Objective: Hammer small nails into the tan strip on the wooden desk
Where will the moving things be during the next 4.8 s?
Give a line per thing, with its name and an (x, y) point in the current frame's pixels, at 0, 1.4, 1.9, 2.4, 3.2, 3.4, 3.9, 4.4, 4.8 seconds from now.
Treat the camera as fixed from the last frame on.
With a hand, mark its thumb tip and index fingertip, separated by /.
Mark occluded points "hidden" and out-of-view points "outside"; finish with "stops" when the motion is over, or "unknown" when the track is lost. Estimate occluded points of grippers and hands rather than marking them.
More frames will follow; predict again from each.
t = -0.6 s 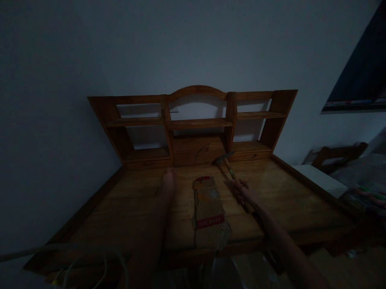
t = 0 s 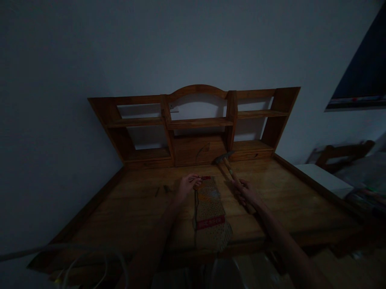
wooden-handled hammer: (233, 174) (233, 174) (232, 174) (234, 176) (238, 179) (237, 178) (223, 179) (220, 186) (220, 185)

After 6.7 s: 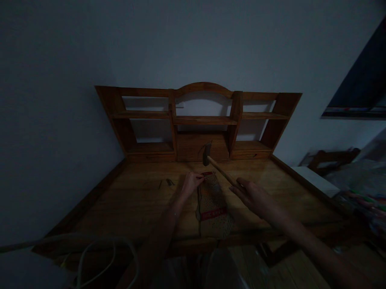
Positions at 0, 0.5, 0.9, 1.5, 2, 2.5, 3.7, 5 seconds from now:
wooden-handled hammer: (223, 173) (225, 171) (225, 174) (223, 175) (223, 179) (222, 184) (238, 171) (241, 174)
right hand: (232, 189)/(236, 194) (235, 186)/(239, 191) (234, 189)/(238, 194) (231, 190)/(235, 195) (230, 193)/(233, 198) (231, 197)/(234, 202) (240, 179)/(242, 186) (244, 185)/(244, 191)

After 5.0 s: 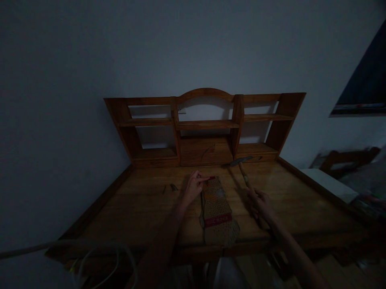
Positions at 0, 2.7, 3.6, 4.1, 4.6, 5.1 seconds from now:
small nail: hidden (177, 186) (207, 183) stops
left hand: (202, 182)/(211, 177) (178, 181)/(178, 180) (208, 183)/(206, 183) stops

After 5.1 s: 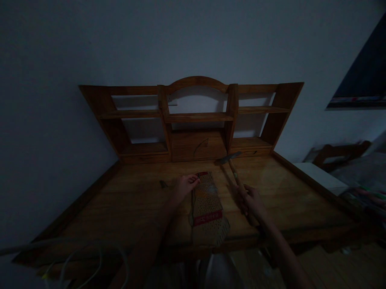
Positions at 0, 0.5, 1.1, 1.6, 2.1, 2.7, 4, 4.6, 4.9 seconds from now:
wooden-handled hammer: (236, 176) (236, 176) (237, 176) (236, 178) (218, 191) (214, 195) (214, 197) (213, 197) (226, 188)
right hand: (238, 186)/(238, 192) (238, 187)/(239, 192) (238, 187)/(238, 192) (239, 189)/(239, 196) (224, 212)/(228, 217) (221, 214)/(223, 218) (220, 216)/(224, 221) (221, 217)/(223, 222) (231, 208)/(233, 215)

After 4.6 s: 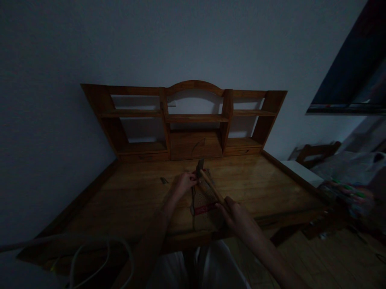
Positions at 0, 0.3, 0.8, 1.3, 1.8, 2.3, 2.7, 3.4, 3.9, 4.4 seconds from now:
wooden-handled hammer: (213, 189) (224, 180) (237, 180) (236, 180) stops
small nail: hidden hidden hidden hidden hidden hidden hidden (170, 179) (187, 170) (200, 180)
left hand: (200, 181)/(198, 181) (196, 172)/(197, 169) (193, 175)/(200, 170) (194, 177)/(200, 168) (193, 177)/(200, 168) (192, 174)/(195, 164) (171, 173)/(175, 171) (169, 179)/(170, 180) (187, 171)/(187, 170) (198, 179)/(200, 178)
right hand: (220, 204)/(222, 209) (229, 196)/(230, 203) (240, 192)/(240, 198) (239, 193)/(239, 199) stops

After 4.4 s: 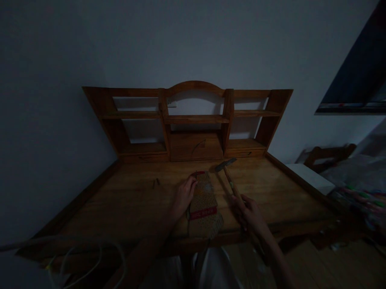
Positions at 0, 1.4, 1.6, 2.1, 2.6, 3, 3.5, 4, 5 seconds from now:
wooden-handled hammer: (232, 185) (231, 185) (228, 188) (210, 196) (211, 194) (210, 193) (209, 194) (211, 194) (206, 196)
right hand: (235, 198)/(236, 204) (234, 198)/(234, 204) (231, 205)/(232, 208) (215, 215)/(216, 218) (216, 215)/(217, 216) (215, 215)/(217, 217) (216, 215)/(217, 218) (217, 214)/(218, 217) (214, 219)/(213, 201)

